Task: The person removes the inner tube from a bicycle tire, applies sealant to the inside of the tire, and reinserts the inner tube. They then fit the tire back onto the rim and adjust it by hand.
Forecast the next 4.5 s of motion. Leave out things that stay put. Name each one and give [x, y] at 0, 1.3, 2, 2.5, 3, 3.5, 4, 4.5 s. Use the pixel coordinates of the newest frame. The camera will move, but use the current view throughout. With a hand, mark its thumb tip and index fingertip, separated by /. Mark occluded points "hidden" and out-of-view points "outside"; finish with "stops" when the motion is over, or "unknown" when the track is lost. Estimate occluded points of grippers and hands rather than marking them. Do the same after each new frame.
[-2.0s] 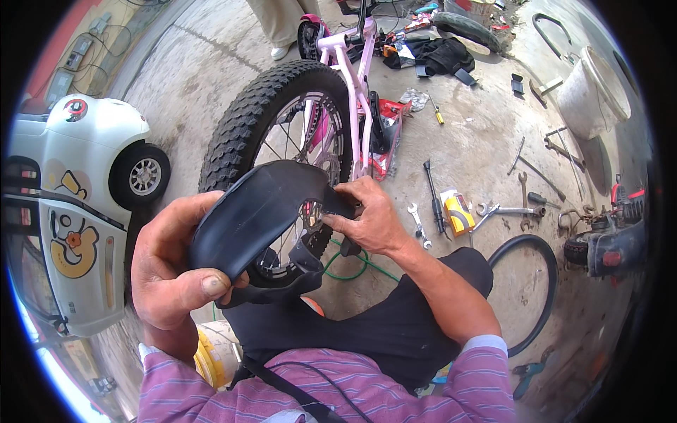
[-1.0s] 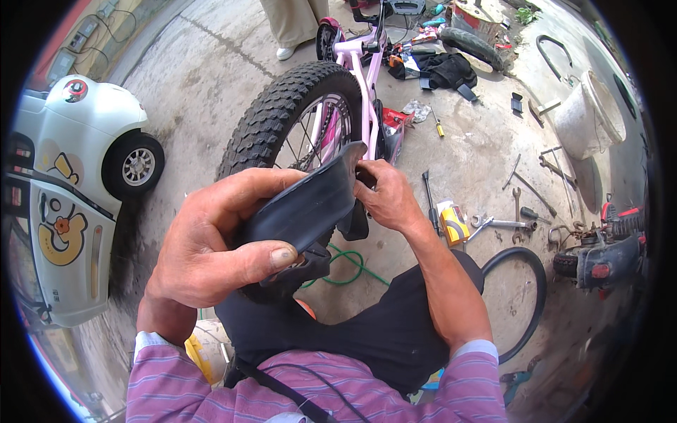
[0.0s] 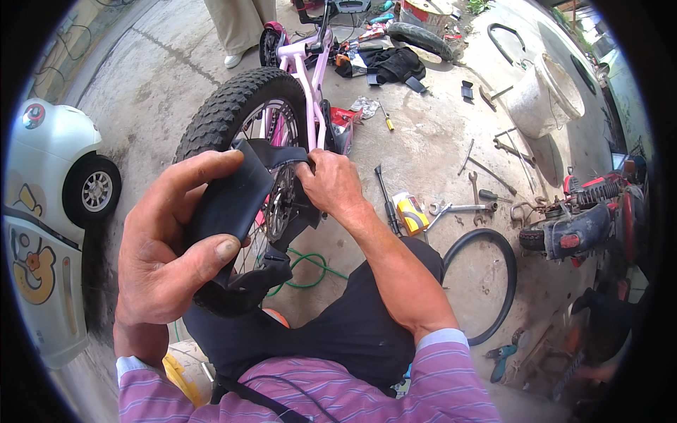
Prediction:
black rubber inner tube: [241, 196] [242, 207] [263, 215] [253, 217] [262, 216] [267, 222] [267, 224] [256, 220]
left hand: [233, 247]/[226, 159] [220, 273]/[219, 195] [244, 284]/[245, 202] [233, 281]/[229, 202] [247, 284]/[242, 200] [261, 293]/[257, 214] [261, 298]/[252, 218] [255, 310]/[249, 226]
right hand: [299, 162]/[312, 166] [302, 154]/[312, 138] [302, 156]/[307, 142] [305, 176]/[318, 147] [298, 176]/[307, 168] [299, 176]/[305, 171] [301, 167]/[305, 168] [337, 178]/[336, 178]

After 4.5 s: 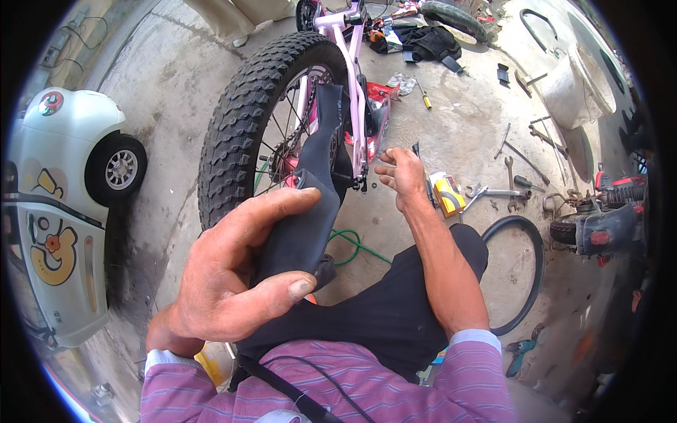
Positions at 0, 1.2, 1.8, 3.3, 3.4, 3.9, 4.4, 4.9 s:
black rubber inner tube: [312, 185] [314, 194] [321, 203] [295, 214] [325, 218] [345, 189] [340, 187] [338, 184]
bicycle wheel with knobby black tire: [275, 143] [275, 143] [275, 143] [272, 163] [253, 167] [264, 168] [276, 164] [277, 163]
left hand: [306, 288]/[302, 192] [320, 279]/[312, 202] [319, 284]/[306, 240] [193, 230]/[175, 170] [191, 189]/[196, 153] [285, 150]/[282, 147] [265, 175]/[261, 169] [264, 174]/[258, 171]
right hand: [380, 152]/[378, 152] [343, 191]/[343, 197] [325, 196]/[323, 193] [336, 172]/[336, 179] [336, 173]/[336, 180] [331, 172]/[334, 170] [333, 167]/[330, 171] [336, 165]/[328, 169]

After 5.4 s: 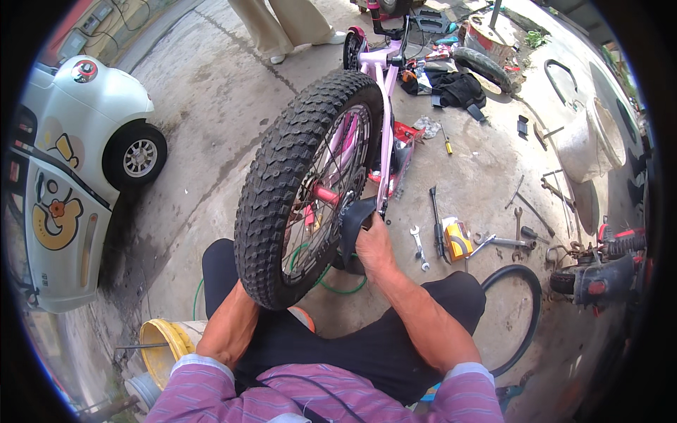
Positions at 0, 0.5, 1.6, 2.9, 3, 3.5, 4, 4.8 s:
black rubber inner tube: [354, 224] [349, 229] [368, 252] [554, 355] [548, 351] [498, 273] [494, 263] [487, 270]
bicycle wheel with knobby black tire: [311, 190] [309, 190] [317, 210] [612, 271] [591, 278] [477, 283] [472, 283] [470, 285]
left hand: [292, 200]/[294, 202] [294, 200]/[294, 199] [296, 200]/[296, 198] [359, 272]/[359, 267] [361, 273]/[361, 267] [412, 249]/[410, 257] [414, 266]/[404, 251] [463, 303]/[454, 284]
right hand: [346, 216]/[346, 211] [337, 224]/[339, 210] [332, 254]/[345, 252] [589, 290]/[599, 272] [571, 293]/[581, 277] [493, 288]/[505, 273] [464, 310]/[482, 289] [467, 331]/[474, 323]

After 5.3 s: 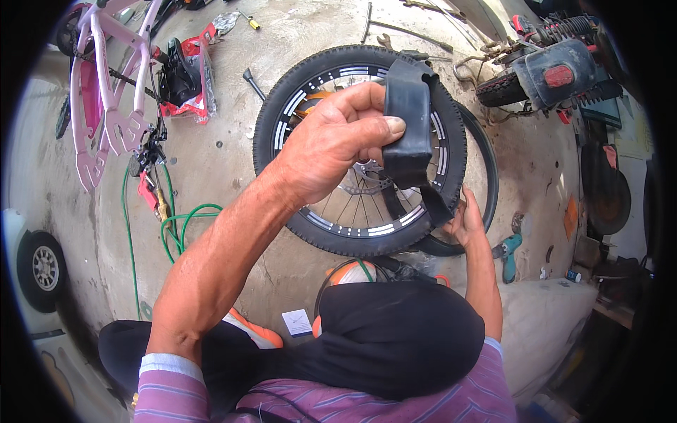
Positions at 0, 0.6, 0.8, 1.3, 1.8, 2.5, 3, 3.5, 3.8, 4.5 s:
black rubber inner tube: [408, 132] [449, 104] [477, 100] [338, 133] [332, 145] [355, 150] [353, 157] [357, 161] [359, 161] [362, 152]
left hand: [394, 131]/[406, 111] [401, 10]/outside outside [237, 132]/[238, 133] [219, 130]/[229, 118] [240, 136]/[250, 124] [236, 149]/[245, 135] [233, 165]/[243, 155] [245, 212]/[254, 201] [240, 151]/[245, 139]
right hand: [464, 184]/[444, 189] [552, 153]/[552, 131] [577, 183]/[576, 157] [452, 184]/[440, 184] [439, 208]/[429, 208] [452, 209]/[450, 209] [450, 217]/[448, 213] [451, 212]/[451, 207] [476, 169]/[472, 153] [448, 228]/[440, 212]

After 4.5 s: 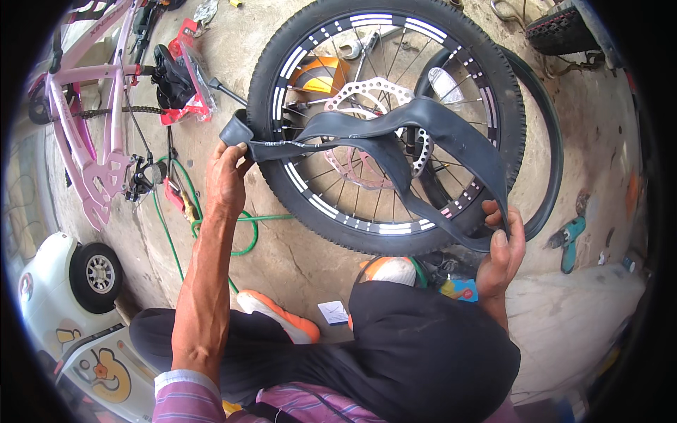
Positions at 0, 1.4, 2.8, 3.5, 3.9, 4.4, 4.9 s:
black rubber inner tube: [381, 132] [521, 84] [427, 173] [426, 176] [427, 177] [457, 166] [433, 189]
left hand: [241, 148]/[247, 132] outside [400, 232]/[397, 226] [401, 221]/[394, 232] [396, 214]/[394, 224] [333, 275]/[324, 271] [377, 271]/[381, 258]
right hand: [497, 236]/[491, 207] [545, 284]/[524, 246] [418, 227]/[425, 221] [407, 234]/[414, 220] [412, 232]/[418, 218] [438, 235]/[448, 224] [404, 243]/[410, 224]

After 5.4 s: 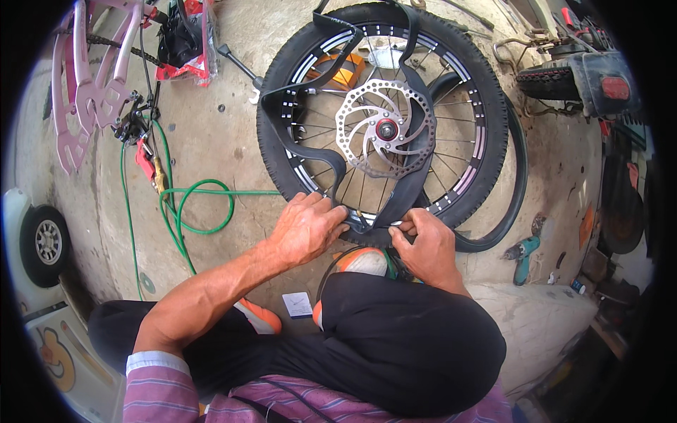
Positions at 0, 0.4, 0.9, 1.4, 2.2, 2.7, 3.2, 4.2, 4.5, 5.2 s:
black rubber inner tube: [410, 188] [406, 184] [411, 181] [416, 174] [441, 165] [437, 170] [436, 173] stops
left hand: [340, 228]/[341, 215] [342, 226]/[347, 206] [364, 222]/[360, 216] [361, 241]/[359, 229] [365, 238]/[363, 226] [367, 226]/[363, 217] [366, 233]/[362, 216] [372, 232]/[370, 215] [374, 230]/[367, 215] [367, 230]/[371, 217]
right hand: [394, 236]/[405, 222] [380, 254]/[377, 227] [392, 244]/[392, 235] [393, 240]/[393, 227] [377, 253]/[382, 234] [378, 249]/[378, 237] [376, 259]/[373, 268] [385, 240]/[373, 247] [385, 230]/[362, 241] [379, 238]/[369, 235]

